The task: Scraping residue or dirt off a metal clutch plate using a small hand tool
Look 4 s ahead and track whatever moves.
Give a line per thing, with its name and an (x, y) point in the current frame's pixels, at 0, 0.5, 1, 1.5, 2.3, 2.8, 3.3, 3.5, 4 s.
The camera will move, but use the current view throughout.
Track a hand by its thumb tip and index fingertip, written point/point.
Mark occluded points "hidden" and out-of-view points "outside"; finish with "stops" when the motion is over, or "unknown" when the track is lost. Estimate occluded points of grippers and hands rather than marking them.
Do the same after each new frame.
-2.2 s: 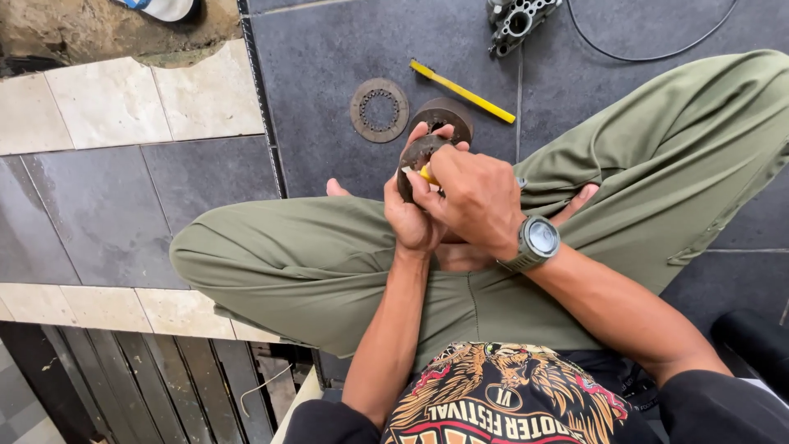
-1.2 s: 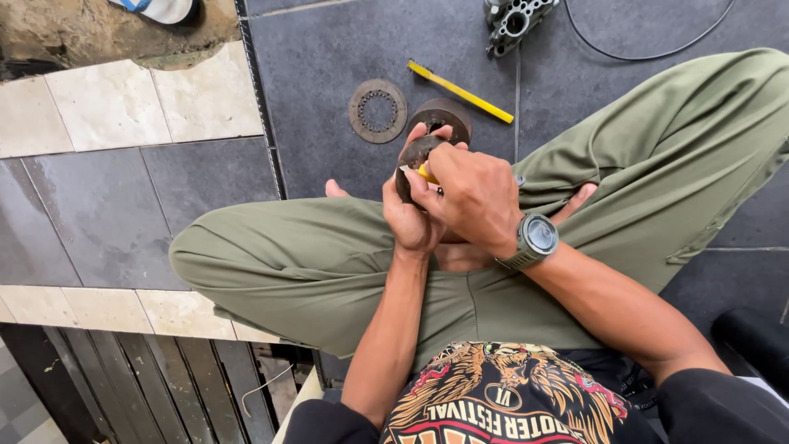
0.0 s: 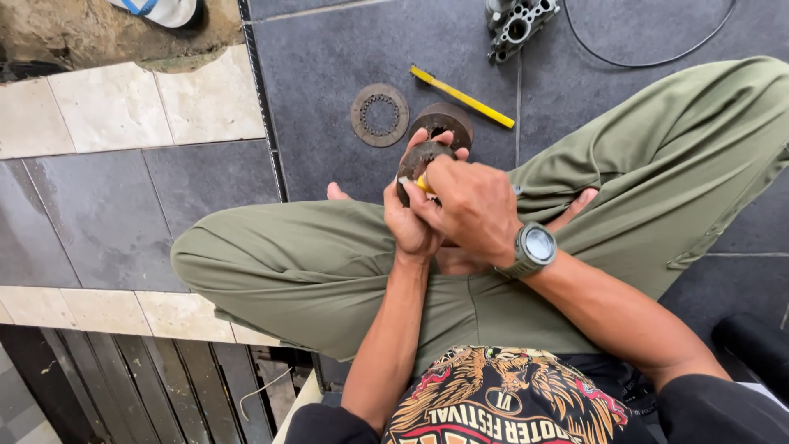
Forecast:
yellow and black utility knife: (424, 184) (425, 182) (424, 185) (426, 185) (461, 152) (487, 132) (486, 131) (480, 137) (436, 173)
left hand: (397, 175)/(419, 132) (396, 174)/(418, 131) (394, 175)/(418, 137) (395, 173)/(420, 139) (396, 168)/(421, 131) (407, 162)/(418, 124) (347, 156)/(414, 116) (364, 148)/(411, 119) (394, 158)/(413, 127)
right hand: (411, 186)/(438, 189) (413, 184)/(438, 188) (413, 184)/(435, 193) (414, 186)/(437, 192) (433, 146)/(457, 150) (456, 126)/(476, 120) (457, 137)/(463, 131) (449, 140)/(452, 127) (419, 175)/(434, 159)

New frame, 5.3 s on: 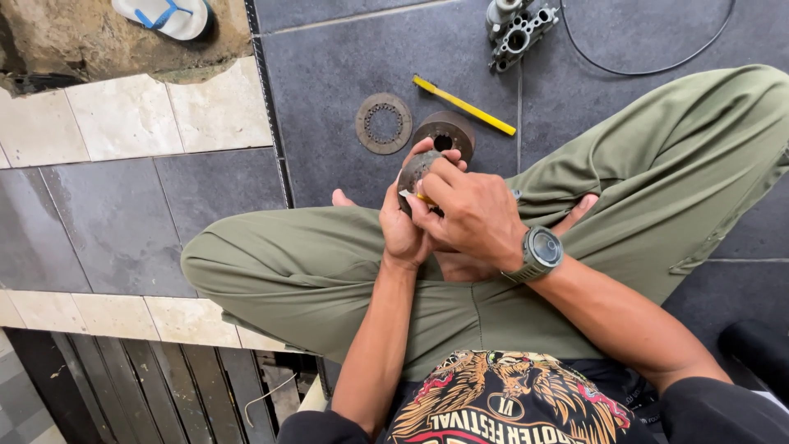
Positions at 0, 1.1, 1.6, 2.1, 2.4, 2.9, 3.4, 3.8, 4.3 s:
dark toothed metal clutch plate: (428, 186) (430, 187) (431, 185) (431, 187) (434, 187) (438, 186) (461, 186) (454, 179) (463, 196)
yellow and black utility knife: (427, 197) (429, 192) (430, 190) (430, 194) (432, 192) (440, 192) (525, 182) (537, 182) (518, 219)
left hand: (401, 175)/(426, 142) (403, 176)/(432, 143) (400, 177)/(430, 144) (405, 176)/(432, 141) (408, 175)/(436, 141) (410, 172)/(439, 141) (427, 157)/(465, 128) (400, 139)/(462, 111) (431, 164)/(479, 129)
right hand: (415, 191)/(434, 197) (419, 187)/(438, 193) (417, 195)/(435, 200) (420, 188)/(438, 194) (423, 188)/(442, 194) (429, 185)/(447, 191) (504, 167)/(513, 157) (521, 184)/(529, 153) (510, 233)/(515, 181)

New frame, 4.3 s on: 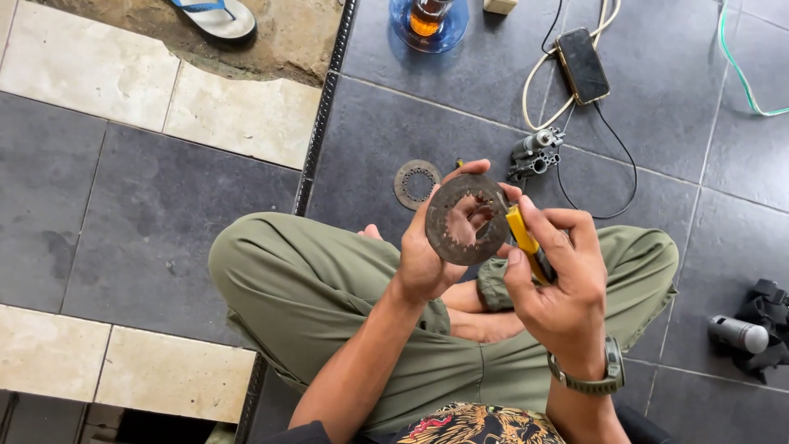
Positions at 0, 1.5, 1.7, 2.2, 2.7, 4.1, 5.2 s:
dark toothed metal clutch plate: (469, 220) (442, 224) (434, 221) (428, 221) (422, 218) stops
yellow and black utility knife: (526, 238) (459, 253) (451, 249) (440, 240) (435, 237) (444, 240) (440, 229)
left hand: (442, 190)/(483, 162) (417, 196)/(459, 164) (406, 191)/(451, 161) (401, 188)/(442, 160) (394, 186)/(437, 156) (390, 183)/(432, 151) (390, 184)/(431, 152)
right hand: (518, 251)/(524, 204) (460, 279)/(461, 249) (454, 268)/(457, 246) (442, 265)/(444, 249) (440, 261)/(440, 245) (448, 248)/(454, 237) (440, 246)/(450, 236)

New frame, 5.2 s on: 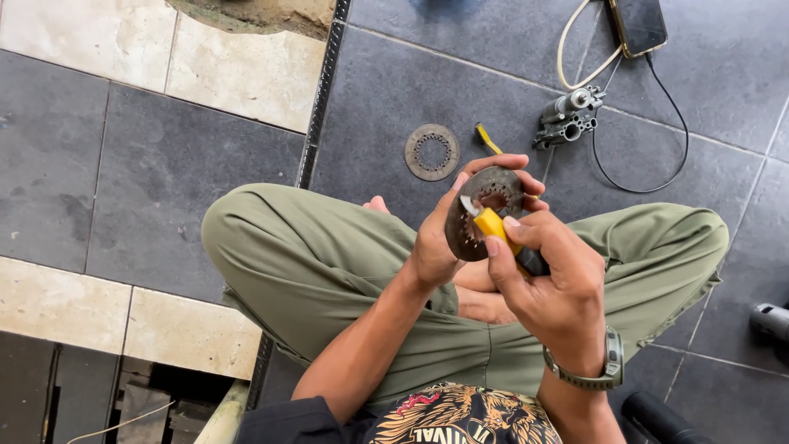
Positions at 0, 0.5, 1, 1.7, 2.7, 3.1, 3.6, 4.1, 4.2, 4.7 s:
yellow and black utility knife: (501, 232) (503, 235) (510, 242) (517, 247) (506, 239) (504, 241) (500, 243) (511, 239) (502, 245) (513, 235)
left hand: (464, 176)/(516, 159) (469, 179)/(520, 161) (459, 185)/(514, 154) (455, 183)/(511, 145) (452, 181)/(504, 142) (447, 181)/(498, 143) (450, 183)/(500, 143) (453, 188)/(502, 145) stops
right hand: (494, 248)/(512, 240) (492, 243)/(510, 228) (493, 241)/(506, 231) (480, 234)/(515, 239) (468, 230)/(503, 243) (464, 230)/(500, 244) (463, 228)/(500, 240) (468, 224)/(506, 236) (463, 229)/(501, 239) (472, 221)/(505, 231)

